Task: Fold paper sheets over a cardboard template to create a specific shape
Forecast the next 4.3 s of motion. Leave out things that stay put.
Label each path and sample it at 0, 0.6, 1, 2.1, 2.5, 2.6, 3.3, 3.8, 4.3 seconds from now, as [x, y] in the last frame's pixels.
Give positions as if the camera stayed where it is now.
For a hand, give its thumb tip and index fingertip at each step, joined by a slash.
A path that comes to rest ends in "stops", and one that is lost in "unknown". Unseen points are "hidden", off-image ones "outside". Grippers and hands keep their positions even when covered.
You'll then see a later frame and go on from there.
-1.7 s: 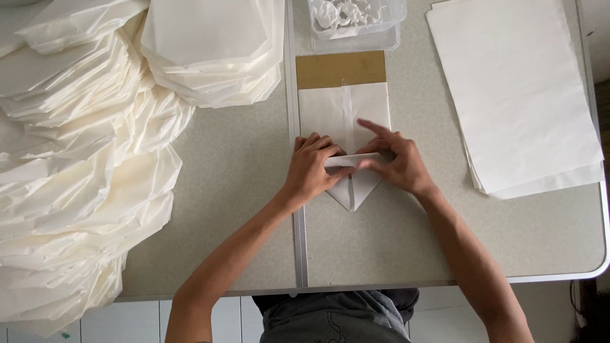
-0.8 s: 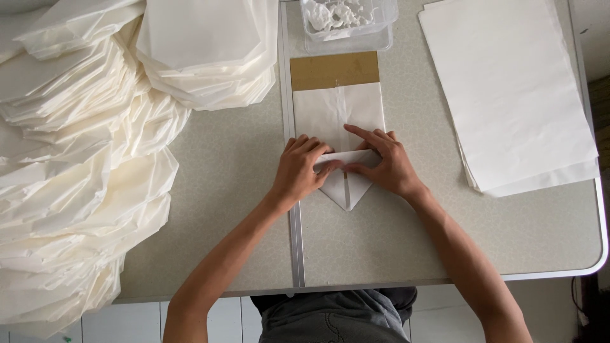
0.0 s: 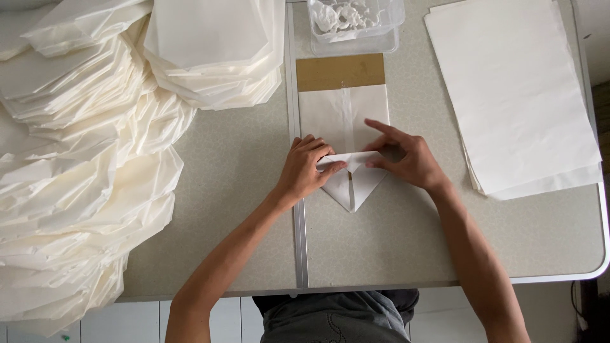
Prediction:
left hand: [345, 165]/[332, 161] [347, 165]/[332, 160] [347, 172]/[339, 156] [344, 163]/[356, 149] [344, 163]/[341, 157] [340, 164]/[338, 159] [344, 179]/[343, 174] [343, 178]/[345, 174] [339, 182]/[339, 176]
right hand: [368, 165]/[367, 121] [372, 159]/[365, 123] [346, 175]/[353, 128] [354, 169]/[353, 129] [356, 169]/[353, 143] [354, 181]/[348, 178] [350, 210]/[330, 204] [358, 198]/[344, 191] [363, 200]/[346, 165]

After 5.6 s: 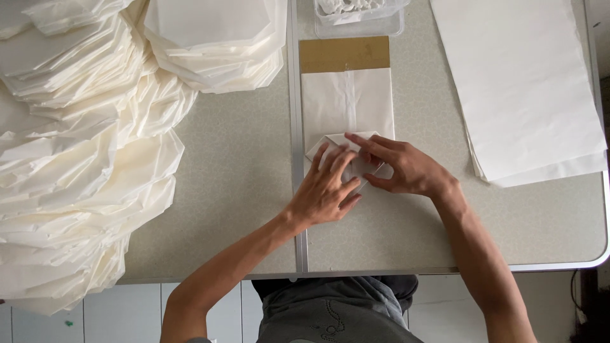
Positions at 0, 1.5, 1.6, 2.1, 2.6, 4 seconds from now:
left hand: [357, 194]/[352, 183] [338, 177]/[338, 170] [342, 181]/[339, 171] [342, 196]/[334, 180] [332, 184]/[324, 176] [339, 166]/[330, 166]
right hand: [367, 177]/[347, 137] [364, 184]/[348, 161] [365, 183]/[348, 162] [366, 178]/[348, 148] [365, 172]/[350, 130] [350, 170]/[355, 116]

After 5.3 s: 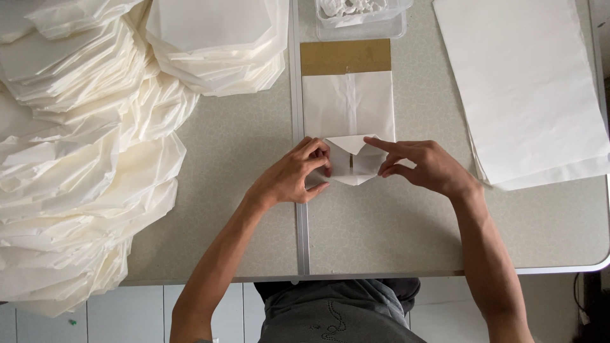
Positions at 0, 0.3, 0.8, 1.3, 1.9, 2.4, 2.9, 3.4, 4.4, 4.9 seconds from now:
left hand: [325, 187]/[323, 174] [327, 183]/[323, 174] [328, 183]/[322, 174] [333, 178]/[325, 174] [337, 163]/[332, 160] [340, 169]/[336, 157] [344, 163]/[337, 134] [343, 163]/[343, 144] [341, 173]/[347, 135] [342, 164]/[348, 137]
right hand: [383, 176]/[366, 141] [383, 175]/[362, 145] [371, 191]/[355, 150] [366, 171]/[353, 133] [361, 162]/[356, 123] [373, 170]/[352, 135] [358, 174]/[355, 128] [366, 161]/[363, 112] [356, 170]/[359, 115] [363, 164]/[360, 114]

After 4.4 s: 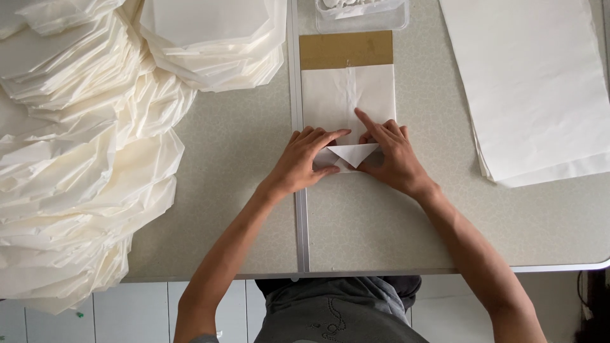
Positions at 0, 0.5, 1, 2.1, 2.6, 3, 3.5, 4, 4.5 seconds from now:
left hand: [341, 170]/[347, 131] [342, 160]/[348, 133] [342, 161]/[348, 136] [343, 159]/[344, 147] [343, 163]/[343, 148] [343, 162]/[345, 140] [334, 150]/[336, 145] [334, 143]/[337, 140] [337, 148]/[335, 131]
right hand: [356, 167]/[359, 110] [363, 160]/[360, 109] [373, 166]/[362, 110] [356, 159]/[353, 120] [359, 160]/[351, 127] [359, 161]/[352, 126] [363, 154]/[355, 126] [366, 150]/[356, 128] [367, 128]/[364, 114]

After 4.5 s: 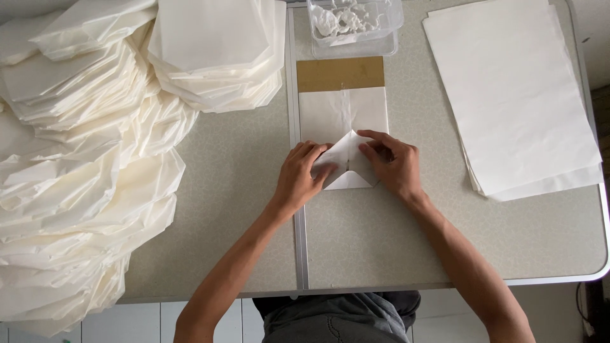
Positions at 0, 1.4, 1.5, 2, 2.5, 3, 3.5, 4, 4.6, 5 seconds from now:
left hand: [334, 166]/[331, 150] [331, 155]/[338, 146] [329, 154]/[338, 144] [332, 154]/[337, 134] [334, 154]/[338, 136] [334, 155]/[338, 135] [335, 155]/[339, 140] [338, 161]/[344, 149] [349, 171]/[338, 155] [348, 173]/[336, 160]
right hand: [362, 147]/[359, 134] [321, 68]/[321, 12] [323, 66]/[321, 7] [351, 152]/[343, 139] [356, 154]/[348, 143] [380, 132]/[360, 143] [369, 154]/[364, 117] [360, 164]/[348, 139] [353, 167]/[365, 112] [360, 159]/[366, 112]

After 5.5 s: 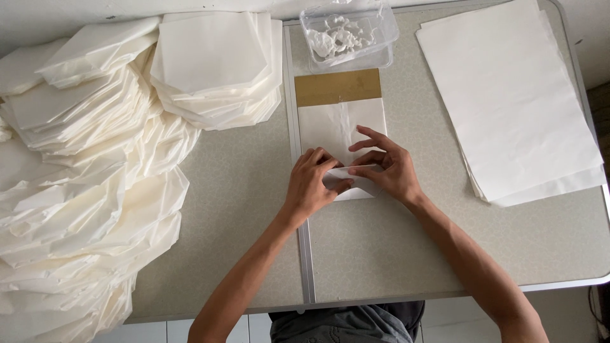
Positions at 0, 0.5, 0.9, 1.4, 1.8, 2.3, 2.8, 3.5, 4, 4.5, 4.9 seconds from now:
left hand: [353, 184]/[339, 171] [348, 176]/[338, 171] [347, 173]/[334, 173] [335, 167]/[333, 177] [344, 172]/[335, 175] [337, 165]/[337, 168] [354, 219]/[340, 139] [350, 202]/[337, 136] [348, 186]/[337, 136] [353, 207]/[344, 142] [349, 214]/[332, 136]
right hand: [350, 176]/[359, 128] [353, 179]/[351, 139] [347, 185]/[346, 137] [348, 185]/[347, 134] [348, 181]/[347, 136] [357, 171]/[354, 129] [362, 168]/[354, 147] [360, 191]/[353, 197] [356, 188]/[355, 143] [354, 178]/[356, 147] [346, 202]/[345, 189]

